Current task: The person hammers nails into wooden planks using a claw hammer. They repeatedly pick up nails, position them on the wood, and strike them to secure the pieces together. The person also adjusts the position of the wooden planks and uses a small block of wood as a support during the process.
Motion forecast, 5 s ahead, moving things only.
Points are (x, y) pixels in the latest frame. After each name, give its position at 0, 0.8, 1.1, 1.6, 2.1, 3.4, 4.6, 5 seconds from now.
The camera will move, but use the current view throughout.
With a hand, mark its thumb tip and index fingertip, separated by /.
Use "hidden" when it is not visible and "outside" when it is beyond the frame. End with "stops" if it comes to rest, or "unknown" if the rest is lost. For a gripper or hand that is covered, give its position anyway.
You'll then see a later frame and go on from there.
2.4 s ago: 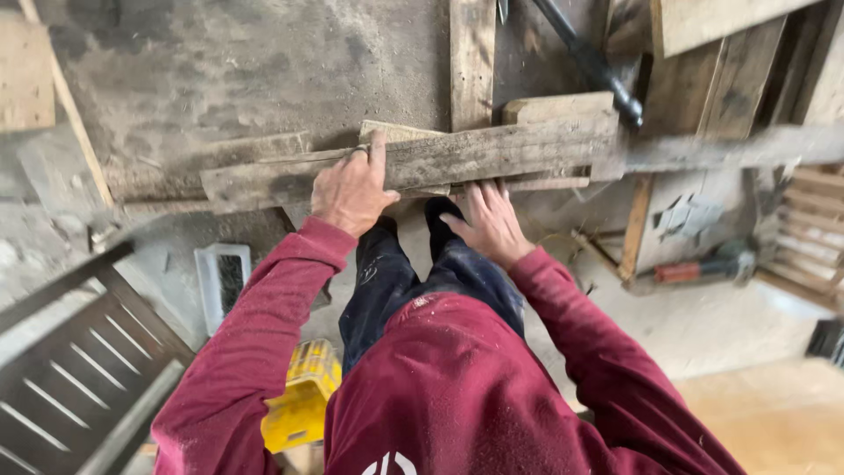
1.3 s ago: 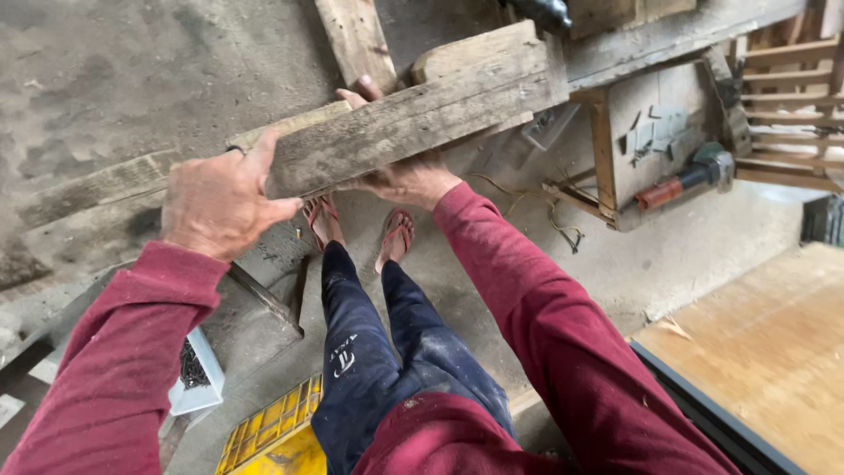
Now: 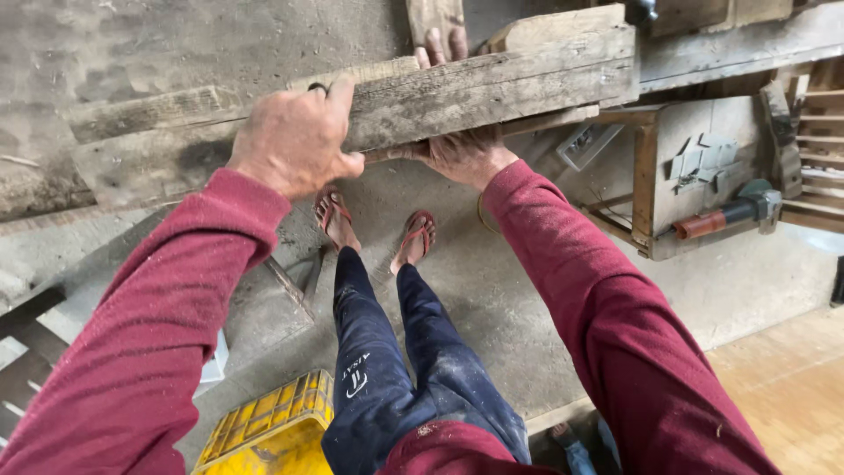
long weathered wooden plank: (376, 115) (368, 97) (360, 112) (364, 113) (387, 118) (365, 117) (363, 126) (362, 115)
small pale wood block: (356, 75) (357, 58) (349, 75) (342, 74) (357, 83) (345, 83) (351, 82) (337, 83)
left hand: (364, 158)/(333, 95) (293, 166)/(255, 97) (293, 174)/(255, 104) (264, 166)/(224, 95) (143, 213)/(74, 114) (336, 173)/(304, 79) (338, 174)/(313, 89) (192, 55)/(181, 36)
right hand: (386, 150)/(426, 46) (406, 150)/(455, 140) (389, 160)/(413, 58) (391, 156)/(410, 73) (384, 163)/(398, 75) (369, 167)/(404, 105) (380, 163)/(417, 76) (345, 252)/(366, 191)

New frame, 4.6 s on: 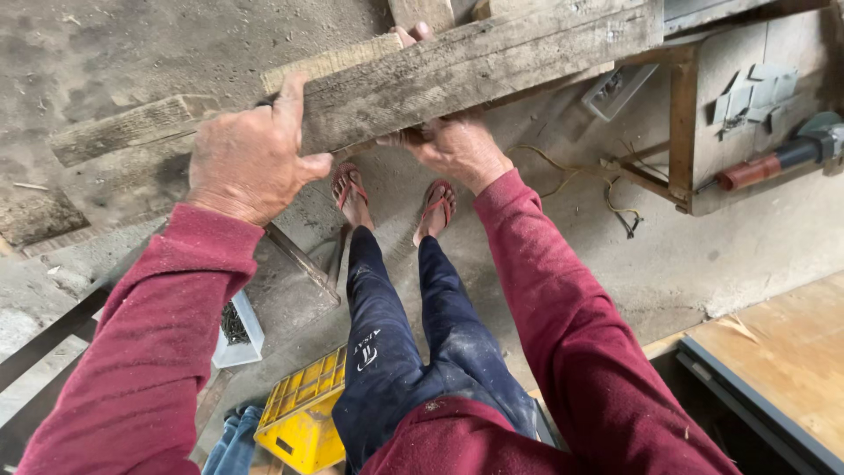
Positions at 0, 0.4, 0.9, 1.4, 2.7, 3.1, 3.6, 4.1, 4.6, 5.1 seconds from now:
long weathered wooden plank: (356, 108) (356, 97) (356, 97) (356, 97) (356, 97) (356, 97) (356, 97) (356, 97) (356, 97) (383, 86)
small pale wood block: (332, 62) (319, 65) (319, 65) (319, 65) (341, 50) (351, 46) (351, 46) (351, 46) (351, 46) (343, 49)
bunch of dark nails: hidden (120, 74) (135, 92) (180, 85) (238, 10) (182, 34) (173, 43) (181, 27) (270, 58) hidden
left hand: (332, 162)/(292, 76) (151, 55)/(141, 37) (150, 74)/(163, 72) (197, 78)/(197, 58) outside (200, 1)/(221, 26) (192, 22)/(205, 24) (197, 20)/(209, 16) (290, 56)/(282, 45) (391, 127)/(351, 38)
right hand: (378, 145)/(402, 45) (351, 242)/(362, 177) (245, 190)/(254, 170) (239, 182)/(253, 138) (387, 145)/(418, 31) (311, 258)/(298, 202) (260, 173)/(274, 145) (270, 176)/(288, 175) (412, 146)/(451, 91) (393, 127)/(425, 53)

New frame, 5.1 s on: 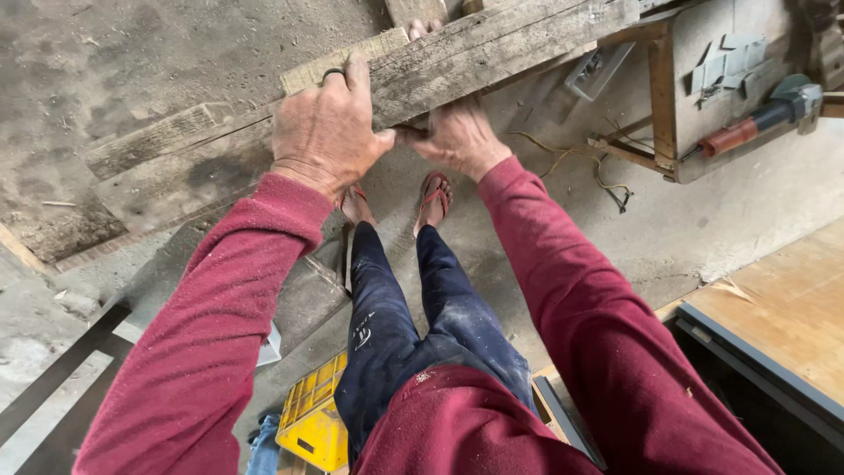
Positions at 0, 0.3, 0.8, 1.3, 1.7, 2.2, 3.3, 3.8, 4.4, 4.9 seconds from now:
long weathered wooden plank: (380, 92) (381, 91) (382, 94) (386, 92) (383, 85) (387, 93) (382, 101) (398, 98) stops
small pale wood block: (340, 62) (343, 58) (344, 62) (346, 60) (342, 56) (348, 59) (345, 69) (399, 53) stops
claw hammer: hidden hidden hidden hidden hidden hidden hidden outside outside (723, 29)
bunch of dark nails: hidden hidden hidden hidden hidden hidden hidden (293, 87) (345, 22) (343, 11)
left hand: (393, 132)/(351, 53) (395, 132)/(353, 70) (394, 134)/(354, 75) (392, 133)/(359, 73) (394, 134)/(355, 78) (394, 135)/(358, 75) (390, 148)/(351, 71) (304, 71)/(305, 60) (356, 17)/(355, 21) (355, 3)/(359, 13)
right hand: (391, 130)/(416, 58) (389, 120)/(399, 18) (382, 135)/(395, 27) (384, 139)/(397, 26) (393, 124)/(399, 29) (390, 128)/(400, 27) (382, 134)/(398, 31) (525, 151)/(537, 117) outside (678, 118)/(668, 121)

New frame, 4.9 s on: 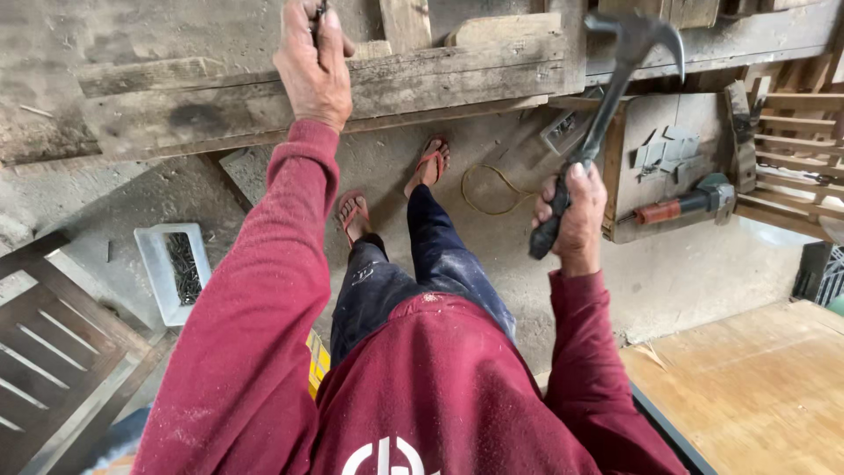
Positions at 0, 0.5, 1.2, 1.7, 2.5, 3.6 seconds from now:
claw hammer: (609, 106) (564, 144) (427, 172) (436, 158) (450, 171) (692, 260)
bunch of dark nails: (318, 16) (322, 23) (321, 42) (355, 66) (368, 81) (298, 34)
left hand: (329, 13)/(332, 22) (332, 18)/(331, 25) (347, 34)/(350, 36) (387, 66)/(385, 62) (405, 100)/(403, 92) (309, 27)/(314, 25)
right hand: (575, 169)/(571, 171) (550, 175)/(539, 186) (426, 227)/(441, 222) (431, 225)/(437, 222) (445, 232)/(456, 237) (502, 232)/(501, 221)

